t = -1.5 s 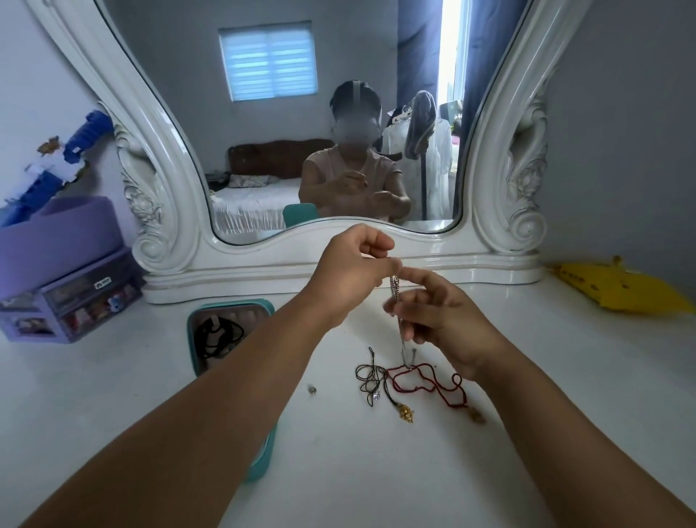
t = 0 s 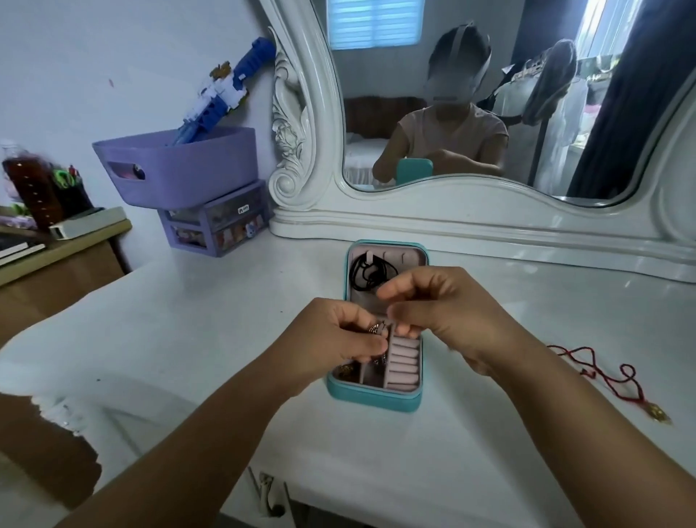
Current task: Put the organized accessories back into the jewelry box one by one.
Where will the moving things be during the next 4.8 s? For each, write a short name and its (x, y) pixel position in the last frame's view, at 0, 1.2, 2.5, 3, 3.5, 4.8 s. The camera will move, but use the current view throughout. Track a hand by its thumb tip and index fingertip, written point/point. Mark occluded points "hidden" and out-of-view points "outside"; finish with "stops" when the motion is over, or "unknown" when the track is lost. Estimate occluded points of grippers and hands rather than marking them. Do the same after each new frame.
silver chain: (378, 340) hidden hidden (373, 373) stops
red cord necklace: (607, 377) (607, 377) (562, 225) (410, 282) (374, 307) (390, 316)
left hand: (383, 349)/(383, 339) (508, 370)/(509, 375) (540, 255)/(545, 266) (393, 229)/(408, 248) (378, 277)/(396, 281) (384, 337)/(396, 335)
right hand: (389, 314)/(377, 300) (622, 324)/(614, 319) (601, 214)/(598, 225) (429, 292)/(432, 296) (377, 323)/(376, 321) (419, 309)/(413, 308)

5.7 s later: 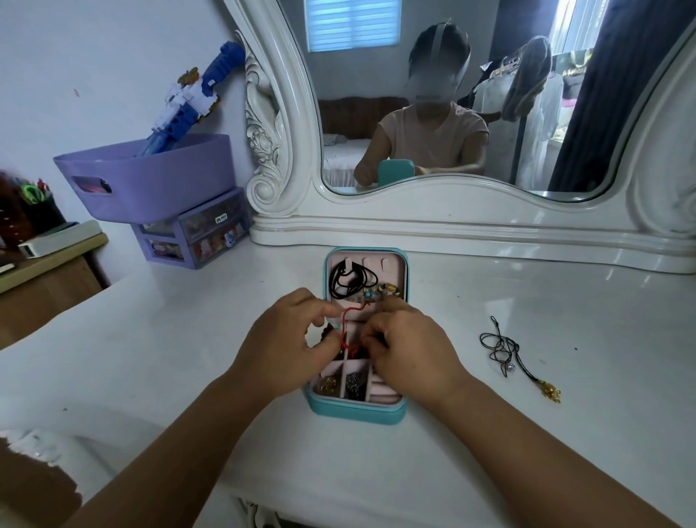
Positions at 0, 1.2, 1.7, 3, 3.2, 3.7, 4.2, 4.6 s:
red cord necklace: (348, 332) (367, 343) hidden (359, 346) stops
black cord necklace with gold pendant: (508, 353) (508, 353) (508, 353) (519, 353) (526, 354) (536, 352) (539, 354) (686, 341)
left hand: (343, 330)/(345, 308) (375, 348)/(375, 343) (364, 347)/(359, 325) (518, 355)/(510, 363) (515, 326)/(510, 329) (440, 312)/(453, 318) (434, 334)/(434, 348) (613, 311)/(610, 319)
right hand: (366, 331)/(362, 338) (373, 337)/(369, 341) (384, 327)/(379, 333) (553, 385)/(562, 395) (586, 369)/(598, 375) (602, 350)/(585, 346) (587, 360)/(576, 357) outside/(694, 265)

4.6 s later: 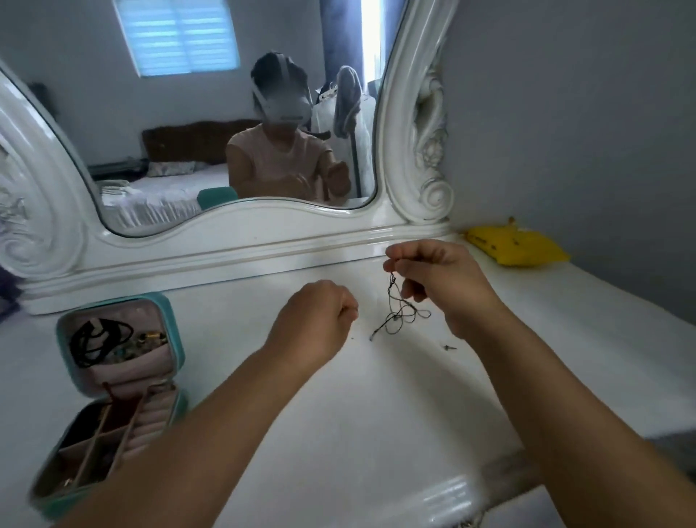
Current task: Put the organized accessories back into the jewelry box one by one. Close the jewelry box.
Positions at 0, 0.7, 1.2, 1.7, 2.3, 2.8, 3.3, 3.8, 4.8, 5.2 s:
teal jewelry box: (112, 397) (112, 397) (112, 397) (112, 397) (112, 397) (112, 397) (112, 397) (112, 397) (131, 431) (129, 433)
black cord necklace with gold pendant: (399, 311) (508, 304) (516, 309) (521, 313) (516, 306) stops
left hand: (353, 301)/(357, 307) (520, 313)/(522, 318) (554, 324)/(552, 322) (521, 313)/(524, 301) (407, 316)/(421, 309) (411, 324)/(428, 319) (426, 330)/(434, 320) (356, 318)/(361, 308) (47, 360)/(86, 394) (97, 503)/(109, 386)
right hand: (396, 265)/(386, 253) (566, 317)/(561, 305) (584, 331)/(574, 327) (584, 321)/(584, 304) (446, 336)/(440, 338) (457, 328)/(456, 331) (566, 343)/(567, 347) (368, 342)/(369, 349) (165, 326)/(137, 364) (108, 464)/(120, 388)

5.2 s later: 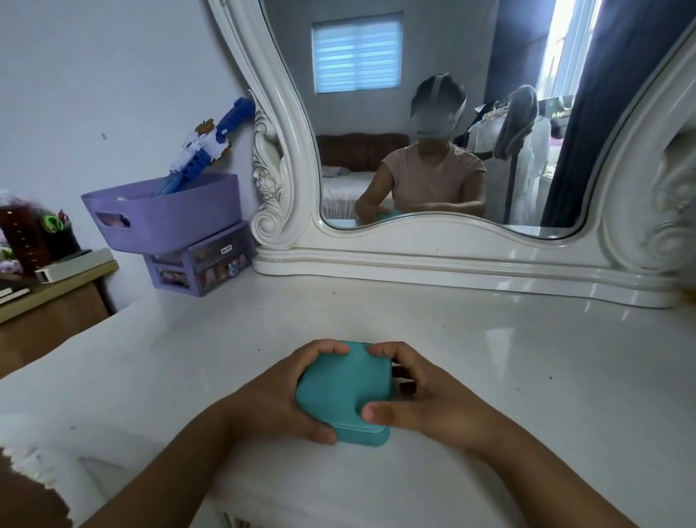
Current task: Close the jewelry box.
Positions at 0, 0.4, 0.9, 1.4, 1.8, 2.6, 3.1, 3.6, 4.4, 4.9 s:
teal jewelry box: (346, 392) (455, 366) (476, 387) (448, 351) (458, 341) (495, 332) (496, 326) (491, 366) (462, 365) (445, 329)
left hand: (338, 440)/(351, 350) (449, 412)/(457, 322) (479, 428)/(491, 345) (461, 391)/(450, 315) (475, 385)/(454, 307) (470, 349)/(457, 346) (460, 343)/(445, 360) (430, 325)/(429, 339) (462, 400)/(460, 320) (449, 347)/(435, 301)
right hand: (365, 414)/(365, 355) (512, 348)/(474, 332) (523, 364)/(511, 366) (512, 362)/(503, 371) (519, 326)/(520, 345) (512, 331)/(512, 307) (512, 328)/(520, 304) (534, 372)/(493, 311) (470, 413)/(481, 317) (490, 360)/(487, 333)

